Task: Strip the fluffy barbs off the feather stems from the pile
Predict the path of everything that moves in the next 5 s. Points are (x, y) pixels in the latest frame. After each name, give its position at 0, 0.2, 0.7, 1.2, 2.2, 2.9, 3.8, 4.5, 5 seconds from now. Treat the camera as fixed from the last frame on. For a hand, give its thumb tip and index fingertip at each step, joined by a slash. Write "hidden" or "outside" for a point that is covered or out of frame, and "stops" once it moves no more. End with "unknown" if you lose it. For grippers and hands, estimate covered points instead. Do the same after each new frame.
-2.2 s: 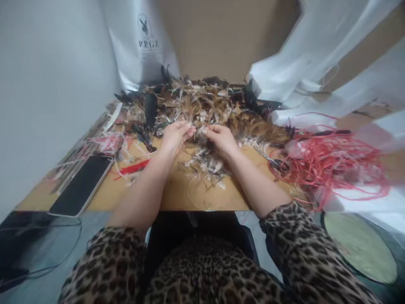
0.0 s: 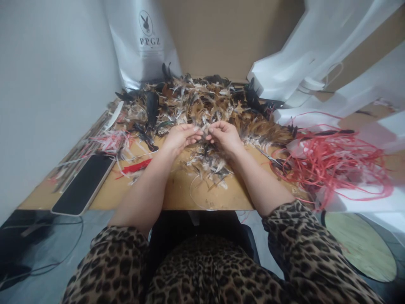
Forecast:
left hand: (199, 129)/(199, 129) (200, 131)/(201, 130) (202, 134)/(202, 133) (202, 131)/(201, 131) (206, 137)/(204, 137) (203, 129)/(199, 132) (202, 129)/(200, 132) (204, 130)/(201, 131) (206, 134)/(204, 136)
right hand: (209, 129)/(210, 130) (210, 128)/(209, 128) (208, 136)/(202, 134) (207, 128)/(206, 129) (207, 129)/(210, 132) (216, 126)/(215, 128) (219, 129)/(220, 133) (206, 129)/(207, 132) (207, 130)/(211, 135)

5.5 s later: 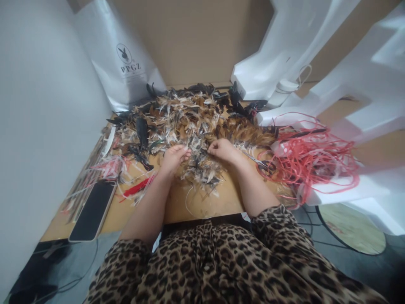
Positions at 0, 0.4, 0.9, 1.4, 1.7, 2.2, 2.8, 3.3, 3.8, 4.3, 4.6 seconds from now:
small dark feather: hidden (209, 151) (197, 142) (193, 142) (195, 141) (195, 142) (195, 142) hidden hidden hidden hidden
right hand: (209, 151)/(210, 153) (212, 153)/(212, 154) (199, 144)/(200, 143) (192, 149)/(194, 148) (194, 146)/(197, 149) (193, 147)/(197, 149) (195, 145)/(197, 147) (203, 161)/(203, 161) (206, 159)/(203, 159) (202, 155)/(201, 156) (201, 154)/(200, 155)

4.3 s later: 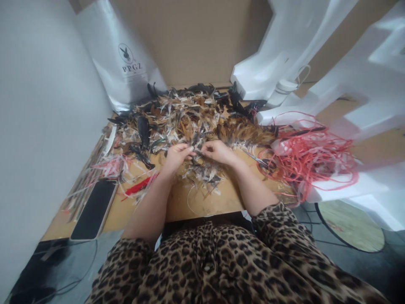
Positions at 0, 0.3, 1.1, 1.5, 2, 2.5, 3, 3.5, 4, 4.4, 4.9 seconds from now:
small grey-brown feather: hidden hidden hidden hidden (199, 151) (197, 148) (194, 145) stops
right hand: (203, 153)/(202, 154) (203, 152)/(202, 153) (205, 146)/(204, 147) (202, 158)/(203, 158) (204, 151)/(202, 153) (201, 150)/(200, 152) (200, 149)/(196, 147) (198, 149)/(197, 149) (199, 143)/(200, 148) (197, 144)/(201, 147) (195, 146)/(197, 148)

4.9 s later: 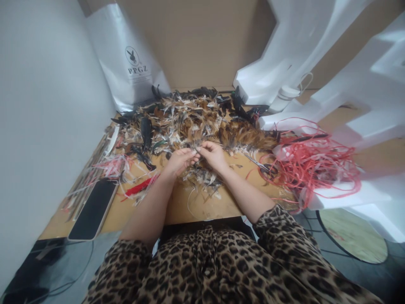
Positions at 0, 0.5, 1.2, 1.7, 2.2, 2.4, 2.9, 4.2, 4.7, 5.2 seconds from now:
small dark feather: hidden hidden (196, 159) (193, 156) (200, 149) (198, 149) (196, 148) (202, 141) hidden hidden
left hand: (196, 153)/(197, 154) (198, 154)/(198, 155) (189, 147)/(189, 147) (188, 146)/(188, 147) (195, 155)/(197, 154) (196, 155)/(198, 154) (194, 154)/(195, 154) (197, 153)/(195, 155) (192, 150)/(192, 152) (193, 151)/(191, 153)
right hand: (197, 148)/(200, 150) (197, 150)/(200, 152) (197, 159)/(199, 161) (196, 159)/(197, 160) (203, 146)/(203, 148) (200, 148)/(200, 150) (198, 152)/(197, 151) (201, 146)/(203, 149) (205, 160)/(203, 160) (203, 156)/(201, 156)

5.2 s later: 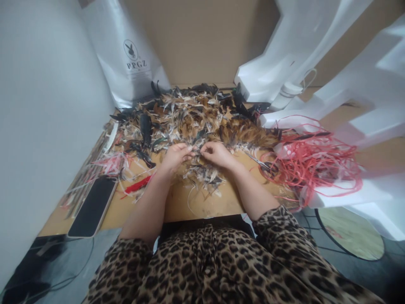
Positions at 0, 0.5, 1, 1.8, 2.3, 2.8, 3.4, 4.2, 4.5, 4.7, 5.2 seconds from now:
left hand: (194, 149)/(192, 151) (194, 149)/(194, 150) (198, 152)/(196, 154) (200, 154)/(198, 155) (194, 148)/(194, 149) (197, 151)/(197, 151) (196, 150)/(196, 151) (197, 150)/(197, 152) (201, 153)/(202, 155) stops
right hand: (204, 154)/(202, 154) (201, 153)/(200, 153) (204, 150)/(201, 152) (203, 147)/(201, 148) (200, 146)/(200, 147) stops

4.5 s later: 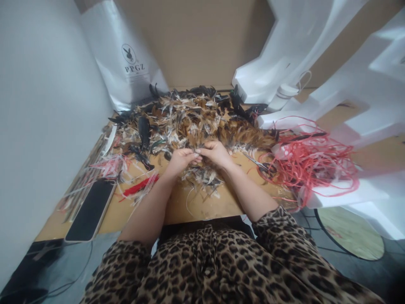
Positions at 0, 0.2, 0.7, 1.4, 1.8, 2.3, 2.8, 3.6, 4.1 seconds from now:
small bunch of brown feathers: (196, 144) (196, 144) (196, 144) (187, 142) (186, 142) (192, 144) stops
small fluffy grey feather: hidden hidden hidden (198, 154) (197, 148) (203, 143) (198, 146) stops
left hand: (199, 155)/(200, 156) (200, 157)/(200, 158) (201, 156)/(201, 156) (188, 145)/(188, 148) (187, 146)/(187, 148) (192, 151)/(193, 152) (194, 150)/(193, 151) (194, 149)/(192, 151) (191, 148)/(189, 149)
right hand: (197, 150)/(202, 155) (197, 151)/(204, 156) (197, 150)/(202, 155) (202, 156)/(200, 156) (200, 148)/(200, 150) (207, 140)/(208, 141) (199, 147)/(200, 149) (204, 141)/(206, 142) (204, 140)/(204, 138)

